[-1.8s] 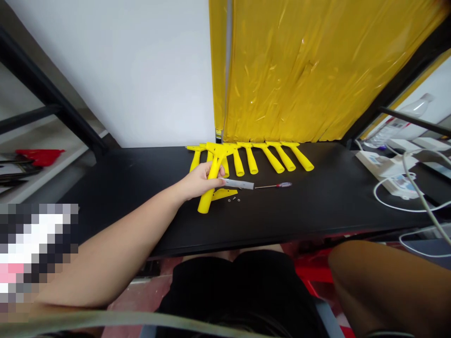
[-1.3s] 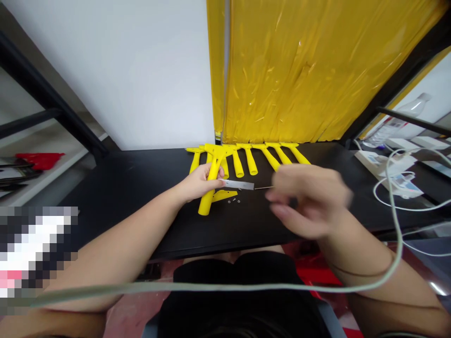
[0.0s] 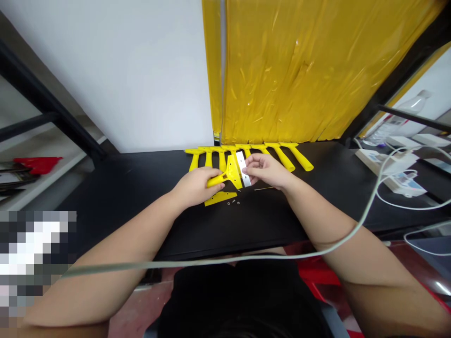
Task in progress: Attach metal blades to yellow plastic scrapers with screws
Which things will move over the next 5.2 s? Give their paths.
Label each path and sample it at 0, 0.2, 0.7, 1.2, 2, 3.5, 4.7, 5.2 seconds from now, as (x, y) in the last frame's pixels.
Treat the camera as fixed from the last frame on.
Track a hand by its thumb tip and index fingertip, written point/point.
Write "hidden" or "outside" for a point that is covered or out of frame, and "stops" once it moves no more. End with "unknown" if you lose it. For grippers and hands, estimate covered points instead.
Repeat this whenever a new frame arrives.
metal blade: (244, 169) (239, 174) (239, 173) (239, 174) (237, 173) (234, 170) (236, 176) (237, 178)
yellow plastic clamp plate: (221, 197) (221, 197) (221, 197) (221, 197) (221, 197) (247, 158) (238, 170) (236, 172)
left hand: (225, 185)/(223, 178) (224, 186)/(223, 179) (223, 185)/(225, 174) (222, 185)/(235, 173) (220, 183)/(234, 171) (219, 181)/(230, 169) stops
right hand: (239, 173)/(245, 168) (235, 178)/(241, 173) (233, 178)/(240, 174) (232, 178)/(239, 174) (233, 176)/(238, 176) (248, 160)/(253, 158) (238, 173)/(242, 163) (234, 176)/(242, 168)

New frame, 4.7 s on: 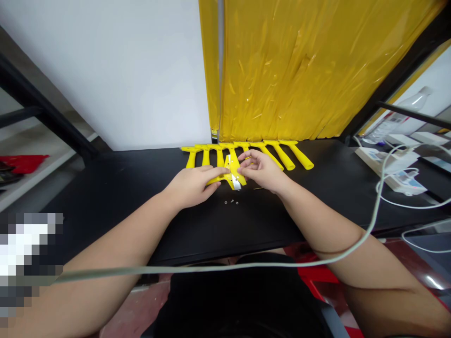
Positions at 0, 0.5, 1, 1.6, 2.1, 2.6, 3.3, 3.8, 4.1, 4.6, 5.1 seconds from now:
yellow plastic scraper body: (217, 179) (218, 180) (219, 181) (220, 181) (221, 182) (220, 183) (220, 184) (221, 184) (222, 184) (210, 172) (212, 175)
metal blade: (234, 176) (235, 177) (238, 178) (240, 180) (241, 181) (242, 180) (242, 178) (241, 178) (242, 179) (230, 162) (231, 166)
yellow plastic clamp plate: (237, 169) (235, 171) (235, 174) (236, 175) (237, 175) (237, 175) (236, 178) (236, 178) (237, 178) (224, 163) (226, 167)
left hand: (217, 183)/(227, 172) (218, 183)/(228, 171) (218, 184)/(230, 174) (220, 185)/(232, 174) (220, 186)/(231, 175) (221, 186)/(228, 179) (221, 187)/(231, 177) (220, 187)/(231, 178) (220, 187)/(232, 180) (211, 175)/(219, 165) (212, 178)/(221, 169)
right hand: (237, 172)/(240, 161) (232, 175)/(240, 167) (232, 179)/(242, 170) (236, 176)/(242, 171) (235, 176)/(241, 172) (234, 174)/(236, 172) (232, 181)/(236, 174) (232, 176)/(237, 174) (230, 175)/(236, 174) (240, 204)/(237, 205) (240, 198)/(238, 200)

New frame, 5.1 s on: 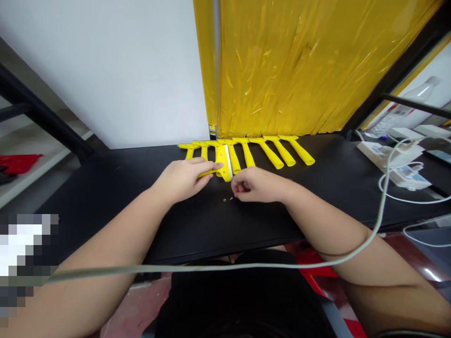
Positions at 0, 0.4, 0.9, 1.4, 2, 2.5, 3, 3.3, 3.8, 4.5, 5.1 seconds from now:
yellow plastic scraper body: (211, 172) (215, 175) (214, 172) (202, 163) (216, 178) (222, 181) (226, 180) (226, 180) (205, 174) (199, 178) (206, 188)
metal blade: (230, 162) (235, 163) (233, 160) (220, 152) (236, 172) (241, 178) (247, 181) (248, 181) (237, 166) (224, 146) (233, 155)
yellow plastic clamp plate: (224, 163) (229, 166) (228, 162) (215, 154) (231, 171) (236, 177) (242, 180) (242, 181) hidden hidden hidden
small metal nut: (235, 193) (231, 176) (229, 173) (218, 161) (231, 181) (235, 185) hidden hidden hidden hidden hidden
small metal nut: (224, 200) (224, 200) (224, 200) (225, 200) (233, 165) (234, 165) hidden hidden hidden hidden hidden
small silver screw: hidden hidden hidden hidden hidden hidden hidden hidden (237, 186) (239, 167) (235, 171)
left hand: (211, 175)/(219, 166) (215, 178)/(226, 171) (214, 175)/(223, 166) (204, 167)/(210, 157) (215, 181)/(227, 175) (219, 183)/(233, 178) (224, 187)/(237, 183) (222, 188)/(240, 188) (218, 171)/(225, 159) (214, 161)/(211, 150) (222, 173)/(216, 163)
right hand: (240, 195)/(237, 197) (233, 176)/(233, 177) (229, 175)/(236, 161) (229, 198)/(225, 202) (236, 165)/(235, 167) (233, 167)/(242, 157) (235, 168)/(244, 157) (235, 167)/(244, 157) (242, 161)/(240, 160) (238, 168)/(241, 167) (233, 173)/(245, 160)

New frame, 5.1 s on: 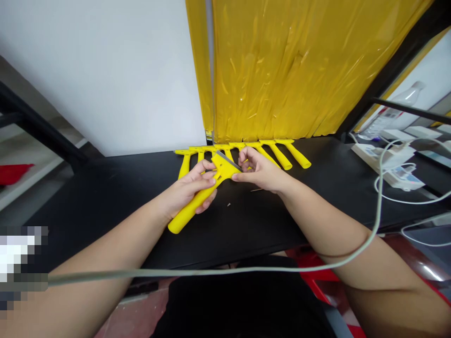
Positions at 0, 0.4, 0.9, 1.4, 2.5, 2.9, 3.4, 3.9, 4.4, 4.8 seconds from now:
yellow plastic scraper body: (202, 195) (197, 189) stops
metal blade: (229, 161) (221, 156) (213, 150) stops
small screwdriver: (259, 190) (270, 188) (251, 169) (245, 166) (244, 166) (244, 162) stops
small silver screw: (232, 177) (227, 166) (219, 160) (220, 162) (219, 161) stops
left hand: (218, 180)/(212, 170) (213, 173)/(207, 162) (209, 168)/(201, 159) (213, 169)/(203, 161) (214, 171)/(205, 163) (213, 171)/(205, 163) stops
right hand: (229, 179)/(241, 165) (273, 192)/(270, 185) (253, 176)/(254, 177) (245, 172)/(250, 168) (242, 163)/(248, 174) (242, 165)/(248, 167) (240, 161)/(246, 171) (240, 159)/(246, 172) (238, 165)/(243, 167) (238, 164)/(243, 173)

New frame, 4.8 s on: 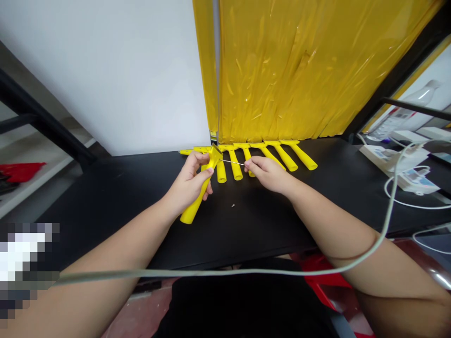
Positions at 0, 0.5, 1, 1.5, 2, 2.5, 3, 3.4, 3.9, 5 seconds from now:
yellow plastic scraper body: (202, 188) (201, 188) (195, 180) (202, 190) (210, 203) (212, 204) (213, 206) (212, 206) (204, 190) (205, 191)
metal blade: (218, 149) (220, 150) (209, 143) (227, 157) hidden hidden hidden hidden (216, 151) (218, 151)
small screwdriver: (246, 164) (246, 165) (237, 196) (251, 169) (247, 169) (249, 167) (245, 171) (245, 169) (244, 164) (245, 163)
small silver screw: (233, 205) (233, 205) (233, 205) (240, 176) (235, 174) (236, 175) (235, 173) (235, 175) (218, 159) (218, 158)
left hand: (215, 169)/(207, 162) (217, 171)/(208, 165) (208, 162)/(199, 152) (219, 173)/(217, 162) (231, 184)/(231, 175) (235, 187)/(230, 176) (236, 184)/(230, 175) (236, 185)/(230, 175) (217, 169)/(209, 159) (221, 171)/(213, 162)
right hand: (243, 164)/(248, 173) (241, 163)/(252, 173) (239, 206)/(234, 205) (239, 180)/(242, 178) (238, 174)/(237, 174) (232, 179)/(245, 172) (235, 175)/(239, 174) (231, 178)/(242, 173) (244, 169)/(240, 167) (243, 161)/(250, 168)

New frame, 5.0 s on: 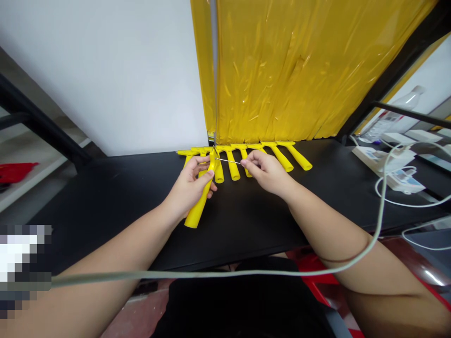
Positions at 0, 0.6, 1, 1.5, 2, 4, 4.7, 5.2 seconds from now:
yellow plastic scraper body: (203, 192) (202, 191) (202, 191) (201, 190) (201, 190) (161, 171) (168, 165) (169, 165)
small screwdriver: (242, 163) (244, 162) (245, 163) (241, 163) (241, 162) (269, 143) (299, 138) (298, 141)
left hand: (219, 172)/(211, 162) (217, 172)/(211, 162) (216, 170)/(210, 161) (215, 171)/(208, 163) (215, 171)/(206, 163) (170, 163)/(164, 160) (187, 168)/(188, 158) (187, 167)/(186, 157)
right hand: (241, 162)/(247, 168) (243, 157)/(245, 169) (244, 156)/(247, 169) (240, 164)/(244, 167) (241, 166)/(243, 165) (268, 150)/(268, 147) (297, 142)/(292, 140) (287, 149)/(286, 148)

